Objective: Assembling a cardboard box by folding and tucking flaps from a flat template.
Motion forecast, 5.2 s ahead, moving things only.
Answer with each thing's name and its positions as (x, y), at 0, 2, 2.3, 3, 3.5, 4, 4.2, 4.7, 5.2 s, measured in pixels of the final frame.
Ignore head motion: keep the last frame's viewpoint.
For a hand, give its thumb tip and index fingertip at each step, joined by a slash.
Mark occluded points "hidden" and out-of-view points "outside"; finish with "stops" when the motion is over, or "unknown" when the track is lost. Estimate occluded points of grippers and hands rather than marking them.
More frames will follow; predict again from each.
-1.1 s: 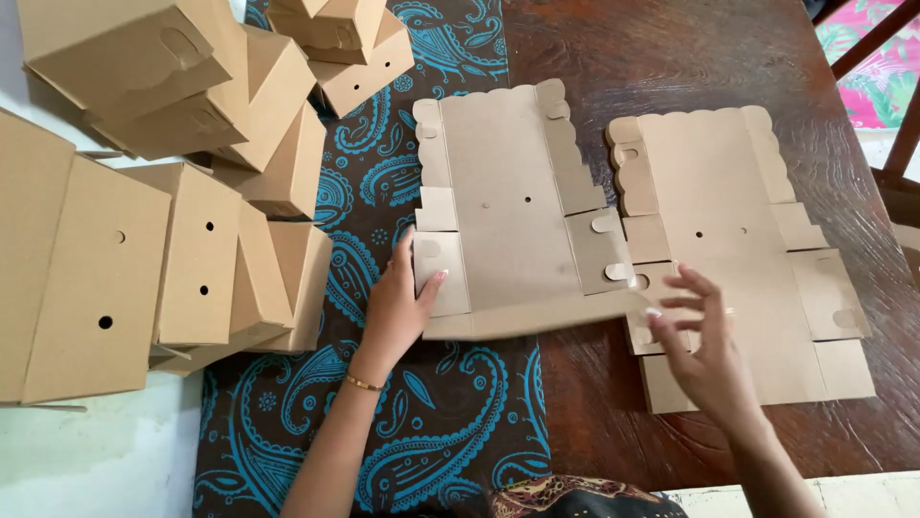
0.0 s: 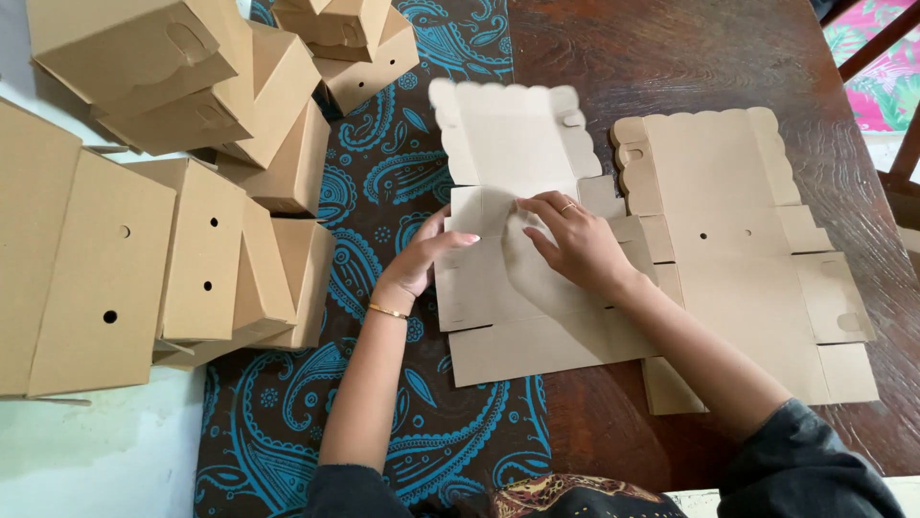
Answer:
brown cardboard box template: (529, 230) (531, 235) (532, 235) (519, 192) (519, 180) (515, 176) (509, 170) (506, 152) (511, 185)
left hand: (474, 240)/(476, 206) (565, 386)/(574, 299) (557, 388)/(561, 325) (495, 319)/(506, 293) (459, 259)/(430, 203) (523, 281)/(491, 218) (510, 281)/(488, 218) (449, 221)/(444, 202) (425, 208)/(419, 229)

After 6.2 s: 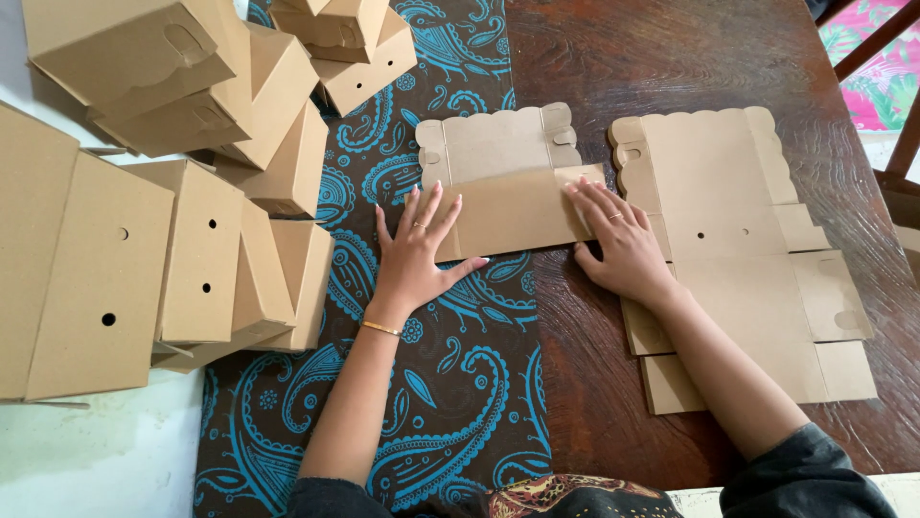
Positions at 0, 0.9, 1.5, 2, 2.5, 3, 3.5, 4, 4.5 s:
brown cardboard box template: (505, 187) (511, 187) (520, 201) (529, 177) (512, 198) (503, 201) (503, 198) (506, 195) (506, 216)
left hand: (488, 264)/(459, 199) (446, 222)/(441, 212) (442, 232)/(410, 198) (458, 220)/(423, 206) (452, 221)/(419, 205) (451, 228)/(439, 175) (495, 271)/(466, 199) (491, 261)/(481, 215) (468, 240)/(466, 233)
right hand: (579, 253)/(571, 197) (593, 219)/(596, 201) (598, 215)/(606, 222) (607, 206)/(617, 198) (580, 223)/(605, 190) (565, 236)/(573, 186) (553, 264)/(565, 196) (594, 238)/(568, 203) (573, 235)/(573, 219)

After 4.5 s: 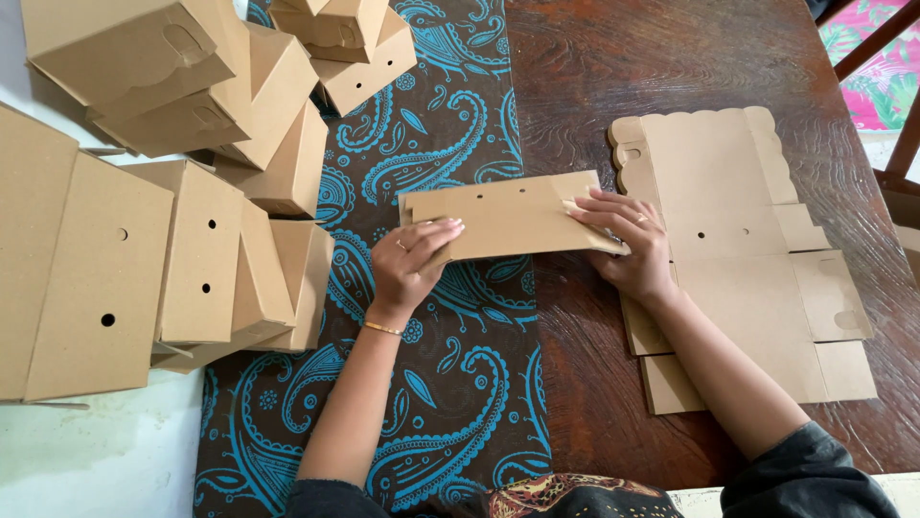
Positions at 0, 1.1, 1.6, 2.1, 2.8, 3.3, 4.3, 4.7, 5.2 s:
brown cardboard box template: (506, 216) (499, 277) (506, 281) (506, 262) (503, 264) (503, 264) (499, 221) (504, 185) (510, 183)
left hand: (467, 240)/(466, 233) (443, 217)/(430, 207) (452, 229)/(448, 235) (448, 266)/(450, 264) (458, 269)/(459, 225) (479, 304)/(456, 215) (516, 353)/(514, 281) (460, 296)/(495, 290) (433, 270)/(453, 270)
right hand: (573, 236)/(573, 219) (563, 231)/(577, 242) (572, 239)/(584, 191) (572, 254)/(552, 240) (547, 258)/(542, 230) (547, 288)/(544, 222) (579, 349)/(568, 305) (596, 282)/(573, 290) (603, 258)/(569, 249)

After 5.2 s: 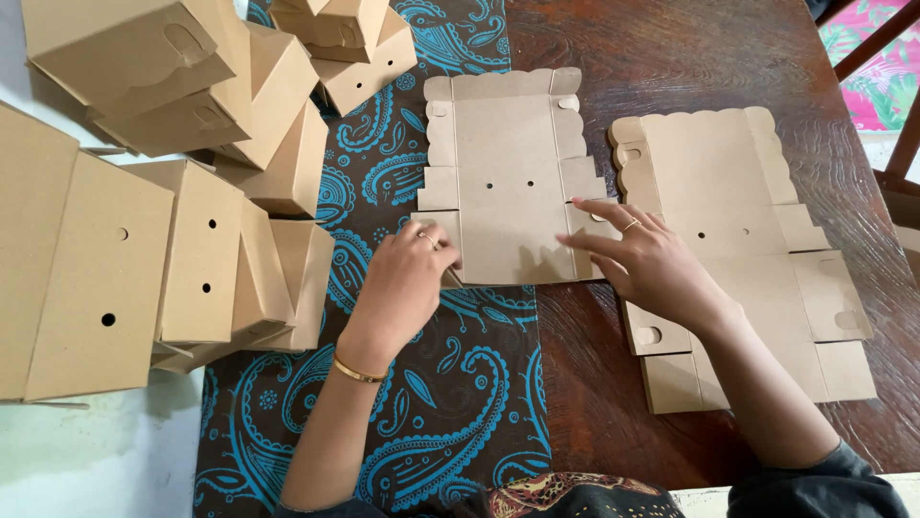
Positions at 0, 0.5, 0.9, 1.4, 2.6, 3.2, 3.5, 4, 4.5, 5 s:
brown cardboard box template: (510, 183) (510, 187) (510, 190) (509, 196) (509, 202) (509, 202) (509, 202) (510, 196) (511, 190) (513, 200)
left hand: (433, 270)/(453, 270) (456, 297)/(463, 228) (480, 304)/(535, 258) (504, 338)/(532, 277) (472, 339)/(450, 218) (470, 335)/(487, 228) (466, 333)/(500, 222) (525, 317)/(510, 246) (525, 290)/(511, 240) (514, 290)/(505, 230)
right hand: (603, 258)/(569, 248) (589, 289)/(548, 242) (580, 317)/(534, 283) (580, 329)/(541, 318) (565, 321)/(578, 199) (562, 319)/(544, 213) (548, 322)/(536, 218) (517, 309)/(514, 242) (526, 284)/(531, 229) (537, 270)/(543, 252)

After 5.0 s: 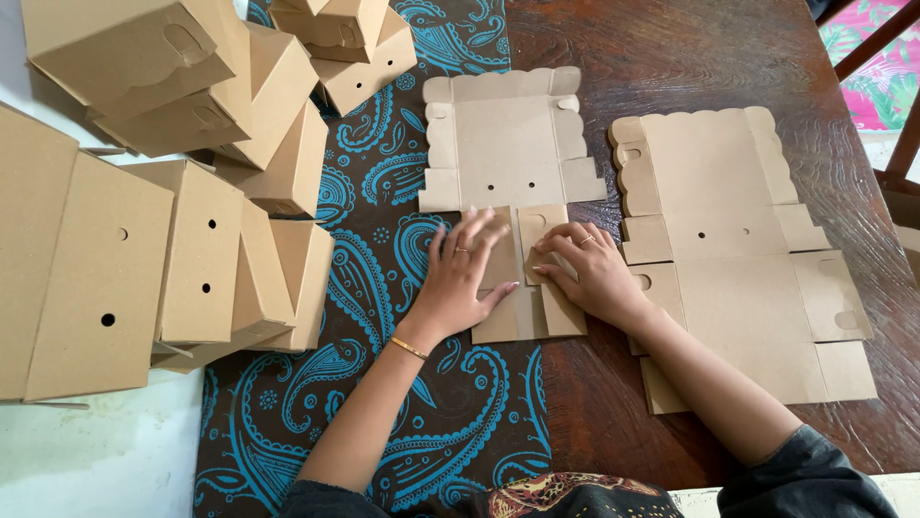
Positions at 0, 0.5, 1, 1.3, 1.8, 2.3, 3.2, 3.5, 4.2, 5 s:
brown cardboard box template: (513, 200) (510, 222) (511, 237) (510, 237) (511, 238) (516, 273) (518, 280) (519, 283) (521, 309) (524, 323)
left hand: (514, 290)/(506, 229) (511, 291)/(491, 235) (486, 258)/(439, 208) (490, 257)/(452, 195) (488, 256)/(493, 221) (498, 268)/(495, 259) (503, 266)/(469, 196) (508, 268)/(503, 229) (501, 264)/(497, 230) (488, 254)/(460, 214)
right hand: (537, 270)/(543, 252) (533, 272)/(539, 232) (539, 261)/(574, 205) (538, 261)/(558, 199) (541, 260)/(529, 235) (554, 275)/(546, 278) (537, 264)/(558, 197) (532, 273)/(525, 224) (538, 266)/(542, 233) (542, 255)/(541, 236)

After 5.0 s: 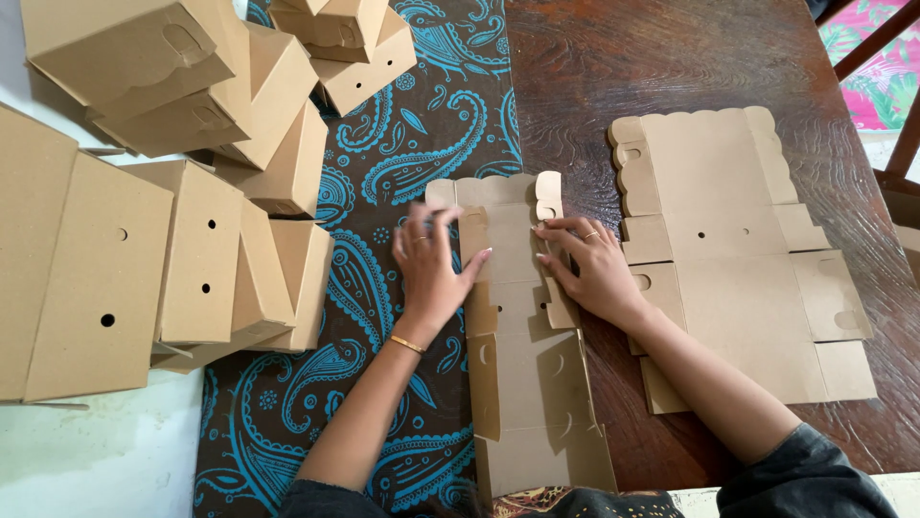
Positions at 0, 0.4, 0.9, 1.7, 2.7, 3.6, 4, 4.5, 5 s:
brown cardboard box template: (523, 324) (523, 323) (523, 323) (535, 319) (521, 237) (537, 198) (515, 161) (506, 156) (506, 156)
left hand: (488, 255)/(459, 215) (490, 253)/(455, 191) (484, 254)/(485, 213) (492, 255)/(461, 219) (449, 247)/(435, 187) (525, 329)/(553, 259) (509, 286)/(508, 232) (524, 288)/(494, 223) (521, 276)/(499, 234)
right hand: (541, 256)/(541, 237) (540, 265)/(550, 234) (532, 264)/(541, 213) (543, 248)/(555, 197) (575, 223)/(566, 214) (609, 199)/(596, 182) (534, 292)/(558, 188) (540, 262)/(538, 205) (534, 284)/(531, 233)

